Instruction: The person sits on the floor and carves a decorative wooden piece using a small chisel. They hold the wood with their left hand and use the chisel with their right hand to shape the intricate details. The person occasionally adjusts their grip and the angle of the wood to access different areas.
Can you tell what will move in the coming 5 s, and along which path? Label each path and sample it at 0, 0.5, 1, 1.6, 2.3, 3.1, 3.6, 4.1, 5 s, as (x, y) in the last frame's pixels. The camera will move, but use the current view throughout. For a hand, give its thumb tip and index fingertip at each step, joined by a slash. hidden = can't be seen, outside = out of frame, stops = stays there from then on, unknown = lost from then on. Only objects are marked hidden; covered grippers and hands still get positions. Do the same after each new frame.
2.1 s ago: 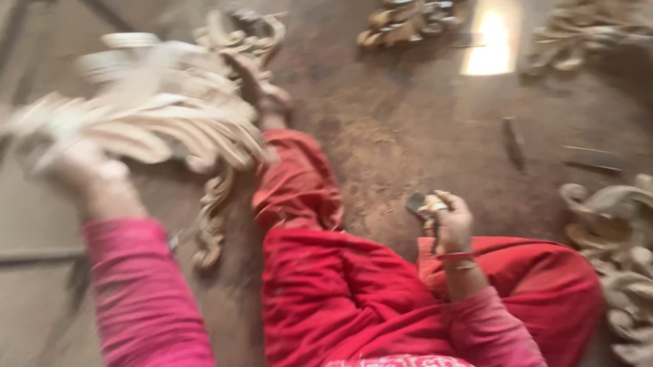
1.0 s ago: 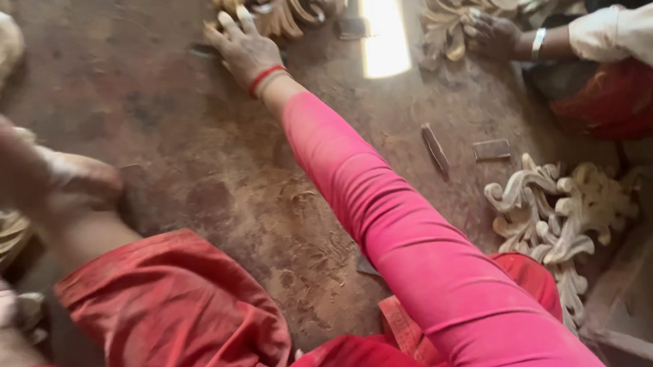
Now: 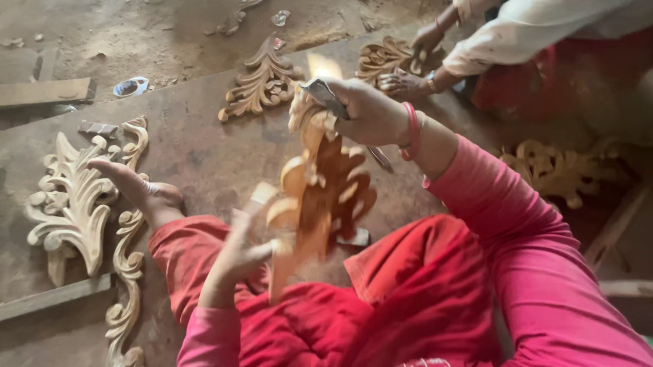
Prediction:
brown carved wooden leaf ornament: (316, 199) (338, 256) (249, 249) (277, 200) (261, 225) (285, 215) (274, 217) (274, 217) (262, 208)
long dark tapered sandpaper strip: (326, 97) (350, 148) (372, 199) stops
dark gray folded sandpaper piece: (355, 238) (355, 238) (355, 238) (355, 238) (355, 238) (327, 247) (309, 253) (331, 229) (308, 213)
left hand: (283, 246)/(265, 197) (319, 295)/(323, 279) (252, 264)/(237, 245) (279, 216)/(259, 206) (249, 258)/(242, 256) (288, 249)/(291, 259) (313, 255)/(316, 252) (300, 247)/(292, 239) (310, 246)/(285, 213)
right hand: (332, 118)/(307, 101) (348, 157)/(333, 137) (316, 210)/(323, 182) (294, 250)/(283, 220) (323, 228)/(321, 215) (352, 239)/(356, 227) (318, 261)/(315, 251) (328, 238)/(328, 231) (304, 214)/(307, 210)

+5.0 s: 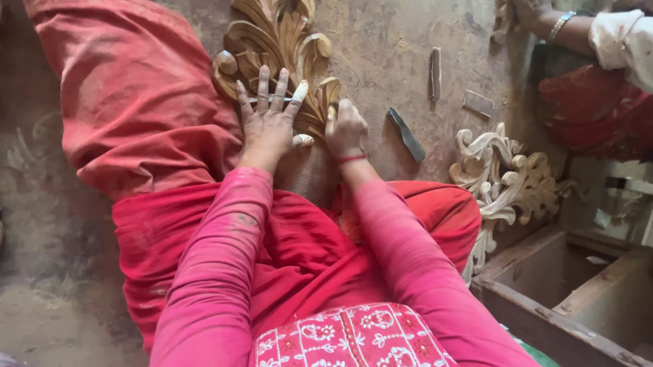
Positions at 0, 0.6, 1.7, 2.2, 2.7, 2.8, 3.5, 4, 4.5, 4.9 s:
brown carved wooden leaf ornament: (281, 56) (267, 68) stops
left hand: (309, 144)/(304, 84) (310, 134)/(302, 80) (276, 82)/(264, 34) (275, 80)/(264, 35) (270, 74)/(265, 39) (269, 74)/(266, 41) (268, 75)/(270, 45) (263, 60)/(266, 42) (258, 59)/(261, 40) (238, 50)/(241, 19)
right hand: (329, 104)/(335, 101) (322, 95)/(331, 93) (314, 122)/(319, 120) (305, 122)/(308, 118) (318, 115)/(322, 109) (306, 105)/(314, 102) (301, 109)/(303, 102) (285, 118)/(273, 103) (272, 123)/(265, 113) (269, 108)/(272, 98)

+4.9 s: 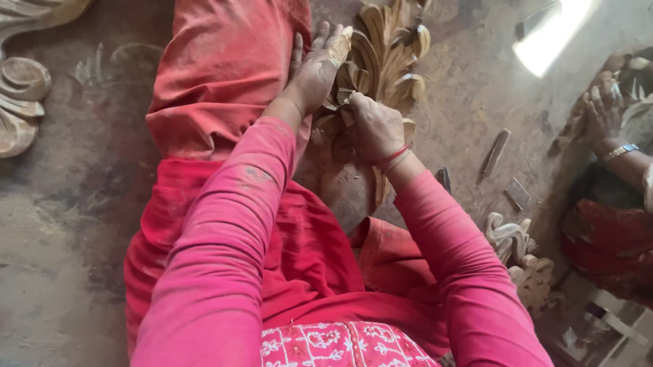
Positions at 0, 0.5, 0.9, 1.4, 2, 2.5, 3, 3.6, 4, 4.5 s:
dark gray folded sandpaper piece: hidden hidden (379, 134) (366, 128) (365, 134) (356, 120) (346, 105) (363, 115) (350, 103) (352, 105)
left hand: (339, 49)/(350, 26) (339, 51)/(353, 26) (353, 72)/(350, 42) (342, 149)/(327, 72) (336, 157)/(326, 72) (338, 158)/(333, 73) (334, 156)/(327, 74) (332, 156)/(322, 74) (331, 155)/(325, 75) (336, 156)/(317, 74)
right hand: (343, 110)/(350, 103) (324, 102)/(334, 93) (370, 138)/(378, 133) (358, 116)/(369, 119) (354, 121)/(368, 117) (341, 130)/(346, 126) (338, 105)/(350, 101) (349, 105)/(359, 105) (341, 102)/(357, 97) (350, 107)/(363, 104)

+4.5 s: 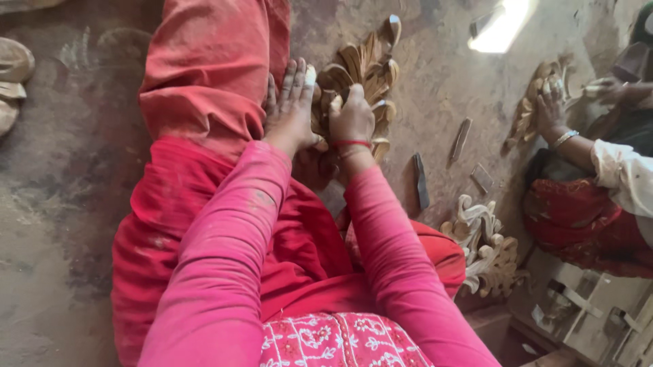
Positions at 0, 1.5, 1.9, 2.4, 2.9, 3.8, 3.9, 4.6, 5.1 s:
dark gray folded sandpaper piece: (342, 96) hidden (385, 151) (380, 148) (378, 144) (372, 137) (368, 130) (359, 126) (352, 123)
left hand: (325, 145)/(309, 63) (329, 147)/(311, 63) (336, 150)/(313, 65) (335, 148)/(326, 71) (332, 150)/(323, 71) (332, 147)/(324, 70) (332, 148)/(325, 71) (330, 149)/(325, 73) (327, 149)/(318, 74)
right hand: (340, 98)/(352, 95) (336, 105)/(341, 104) (384, 132)/(390, 131) (375, 138)/(386, 136) (379, 117)/(391, 118) (366, 123)/(376, 122) (361, 122)/(373, 120) (357, 87)/(363, 83) (354, 115)/(361, 111)

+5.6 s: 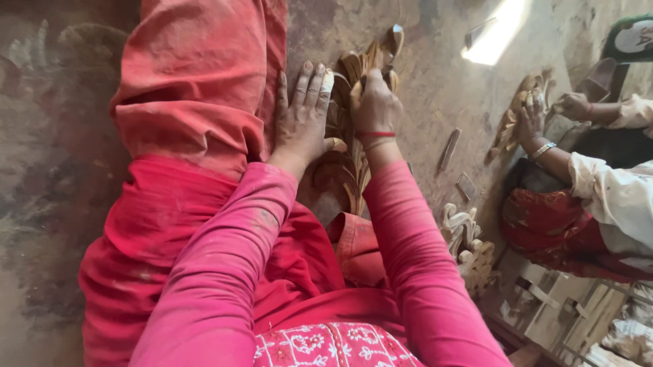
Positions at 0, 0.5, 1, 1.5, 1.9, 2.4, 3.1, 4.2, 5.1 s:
dark gray folded sandpaper piece: (362, 82) (363, 115) (363, 150) (329, 117) (328, 102) (324, 101) (317, 99) (314, 112) hidden
left hand: (342, 147)/(326, 72) (344, 146)/(330, 74) (361, 144)/(347, 115) (342, 117)/(334, 111) (336, 105)/(325, 98) (337, 106)/(335, 99) (324, 104)/(315, 97) (325, 107)/(316, 99) (338, 81)/(335, 75)
right hand: (357, 81)/(368, 76) (355, 68)/(363, 68) (356, 154)/(368, 129) (348, 141)/(369, 129) (338, 138)/(358, 126) (337, 137)/(351, 127) (337, 134)/(353, 125) stops

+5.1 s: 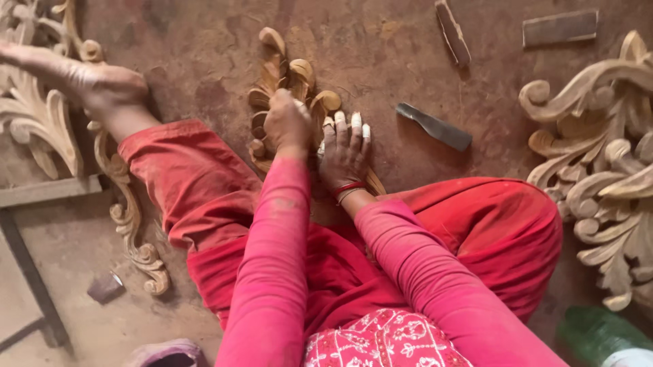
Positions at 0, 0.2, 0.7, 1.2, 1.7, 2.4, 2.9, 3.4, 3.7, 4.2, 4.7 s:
dark gray folded sandpaper piece: hidden hidden hidden hidden (287, 125) (289, 112) (290, 103) (292, 118) (295, 115) (299, 111) (312, 110)
left hand: (298, 104)/(290, 105) (297, 121)/(290, 119) (278, 96)/(271, 95) (284, 96)/(280, 96) (275, 96)/(268, 100) (282, 66)/(274, 73) (272, 70)/(262, 74) (276, 80)/(266, 86) (278, 78)/(267, 81) (278, 76)/(270, 80) (302, 79)/(293, 84)
right hand: (327, 142)/(331, 122) (325, 145)/(331, 122) (321, 151)/(327, 129) (327, 147)/(334, 123) (333, 148)/(339, 122) stops

